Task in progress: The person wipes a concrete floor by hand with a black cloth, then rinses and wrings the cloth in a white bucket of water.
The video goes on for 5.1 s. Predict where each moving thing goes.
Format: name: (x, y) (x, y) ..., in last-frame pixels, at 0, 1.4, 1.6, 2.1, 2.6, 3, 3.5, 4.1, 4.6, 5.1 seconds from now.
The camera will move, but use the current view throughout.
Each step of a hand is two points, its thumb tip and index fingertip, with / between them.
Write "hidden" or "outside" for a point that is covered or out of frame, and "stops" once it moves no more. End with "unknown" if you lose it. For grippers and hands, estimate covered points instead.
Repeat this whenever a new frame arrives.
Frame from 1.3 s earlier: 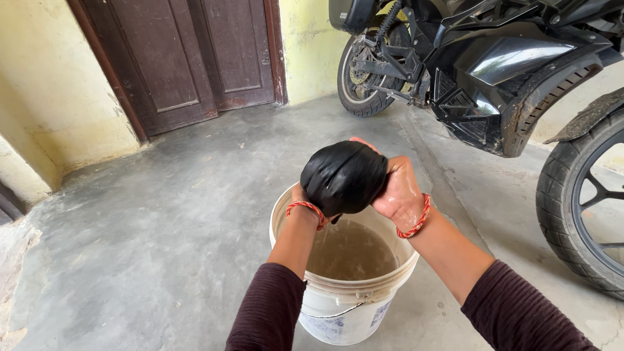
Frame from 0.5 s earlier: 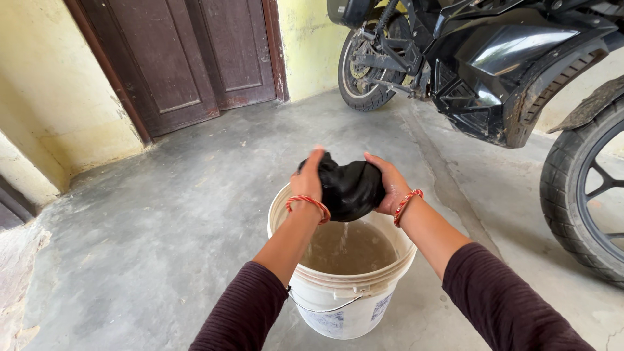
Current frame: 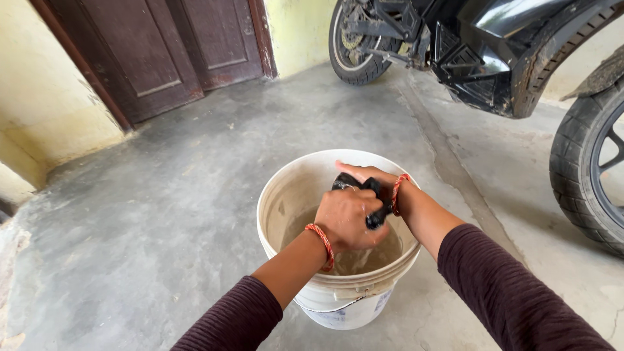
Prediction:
black cloth: (363, 195) (348, 164) (349, 161) (354, 157) (357, 153) (356, 179) (335, 182) (319, 188) (351, 181) (510, 199)
left hand: (382, 227)/(372, 217) (290, 155)/(301, 190) (298, 156)/(339, 179) (320, 131)/(349, 134) (356, 145)/(347, 140) (373, 241)/(388, 221) (369, 217)/(364, 214) (355, 213)/(350, 206) (355, 239)/(367, 227) (511, 222)/(508, 191)
right hand: (339, 163)/(345, 188) (377, 113)/(372, 113) (368, 114)/(358, 108) (381, 105)/(362, 109) (365, 120)/(345, 132) (335, 146)/(341, 162) (315, 159)/(319, 167) (299, 164)/(303, 167) (339, 141)/(341, 162) (493, 140)/(516, 144)

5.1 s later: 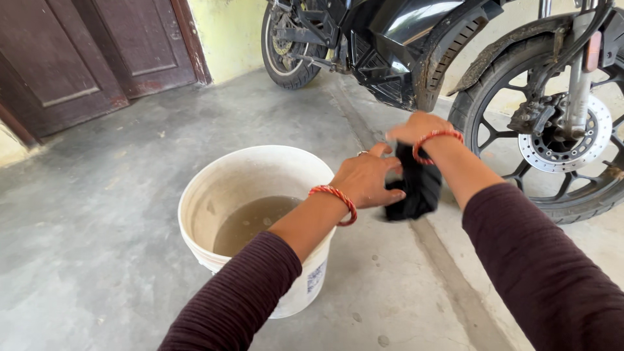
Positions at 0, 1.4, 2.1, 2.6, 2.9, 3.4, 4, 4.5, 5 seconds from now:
black cloth: (415, 182) (423, 236) (423, 236) (423, 236) (423, 236) (423, 236) (436, 236) (423, 236) outside
white plastic bucket: (259, 230) (192, 236) (64, 227) (68, 222) (82, 216) (96, 236) (96, 236) hidden hidden
left hand: (401, 196)/(398, 170) (119, 258)/(101, 277) outside (1, 218)/outside (50, 210)/(36, 236) (221, 213)/(213, 198) (398, 231)/(397, 218) (458, 223)/(455, 211) outside/(594, 279)
right hand: (391, 132)/(411, 135) (253, 206)/(234, 207) (148, 235)/(158, 228) (218, 247)/(219, 208) (349, 228)/(329, 197) (404, 208)/(402, 189) (402, 276)/(413, 230) (429, 227)/(437, 224) outside

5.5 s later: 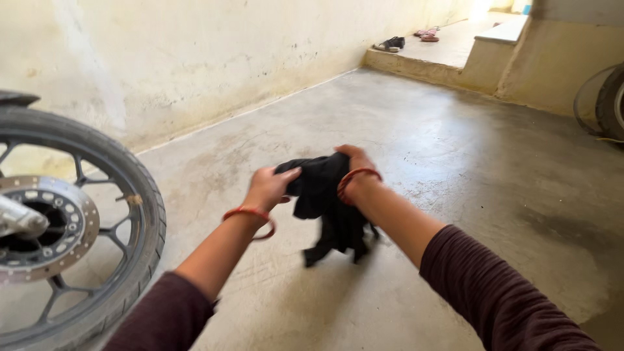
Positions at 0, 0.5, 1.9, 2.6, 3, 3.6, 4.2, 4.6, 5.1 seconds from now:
black cloth: (329, 200) (379, 159) (297, 213) (386, 211) (336, 237) (438, 268) (317, 225) (237, 233) (250, 253)
left hand: (297, 170)/(297, 178) (355, 153)/(351, 161) (283, 288)/(256, 239) (282, 285)/(254, 238) (284, 283)/(257, 236) (236, 288)/(205, 256) (234, 293)/(202, 255) (233, 293)/(216, 259) (233, 288)/(204, 256)
right hand: (338, 141)/(337, 151) (407, 117)/(405, 120) (251, 214)/(252, 207) (377, 194)/(392, 191) (308, 247)/(313, 231) (426, 261)/(441, 255) (279, 215)/(286, 208) (203, 246)/(201, 240) (231, 273)/(230, 260)

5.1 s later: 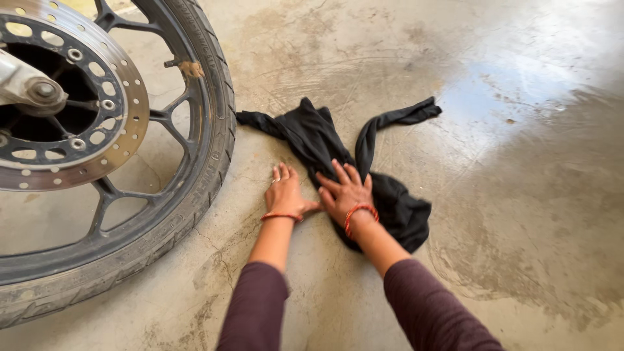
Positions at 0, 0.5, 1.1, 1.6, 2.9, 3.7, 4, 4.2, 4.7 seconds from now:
black cloth: (346, 171) (286, 252) (390, 198) (348, 221) (410, 249) (429, 216) (466, 250) (437, 282) (415, 246)
left hand: (320, 210)/(284, 162) (302, 194)/(284, 183) (305, 206)/(270, 183) (279, 259)/(260, 190) (282, 253)/(259, 193) (326, 233)/(305, 202) (323, 240)/(308, 204) (322, 242)/(308, 206) (315, 243)/(303, 215)
right hand: (321, 193)/(319, 175) (234, 308)/(214, 292) (360, 197)/(369, 179) (283, 229)/(280, 211) (362, 251)/(367, 227) (408, 197)/(412, 182) (439, 243)/(449, 228) (384, 290)/(394, 267) (360, 243)/(358, 226)

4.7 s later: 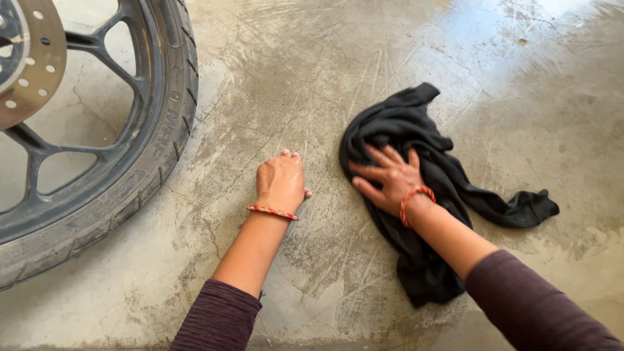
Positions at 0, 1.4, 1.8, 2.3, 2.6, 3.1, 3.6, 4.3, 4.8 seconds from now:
black cloth: (414, 185) (428, 223) (354, 225) (337, 124) (473, 131) (489, 217) (302, 267) (434, 164) (392, 239)
left hand: (306, 189)/(292, 159) (275, 191)/(273, 182) (280, 180)/(258, 167) (319, 157)/(278, 135) (342, 174)/(294, 143) (333, 173)/(305, 136) (337, 158)/(306, 138) (335, 180)/(312, 149) (331, 189)/(305, 158)
right hand: (356, 185)/(353, 168) (508, 210)/(547, 194) (316, 246)/(321, 193) (319, 107)/(328, 76) (472, 104)/(503, 89) (460, 208)/(504, 186) (276, 326)/(265, 276) (432, 145)/(454, 118) (357, 282)/(348, 257)

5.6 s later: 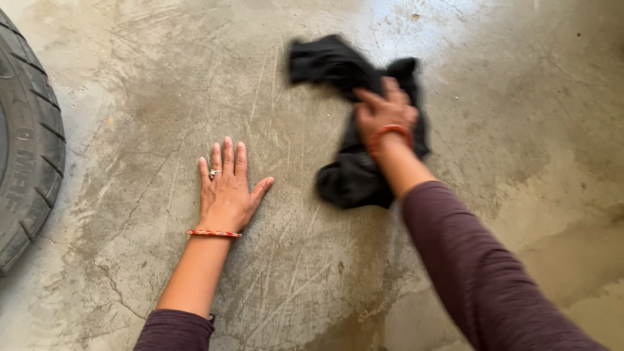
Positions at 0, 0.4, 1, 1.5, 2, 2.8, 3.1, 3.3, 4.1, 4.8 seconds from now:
black cloth: (369, 122) (423, 175) (214, 255) (440, 143) (506, 259) (495, 239) (595, 260) (611, 272) (613, 285) outside
left hand: (271, 178)/(238, 143) (260, 184)/(236, 144) (267, 172)/(233, 141) (351, 191)/(325, 150) (410, 209)/(387, 171) (503, 286)/(493, 223) (519, 314)/(517, 222) (503, 317)/(504, 225) (516, 328)/(521, 226) (499, 309)/(520, 222)
right hand: (360, 109)/(358, 95) (403, 175)/(408, 154) (202, 275)/(188, 250) (435, 138)/(442, 123) (483, 248)/(501, 228) (499, 231)/(497, 213) (607, 250)/(618, 234) outside outside/(621, 258) outside

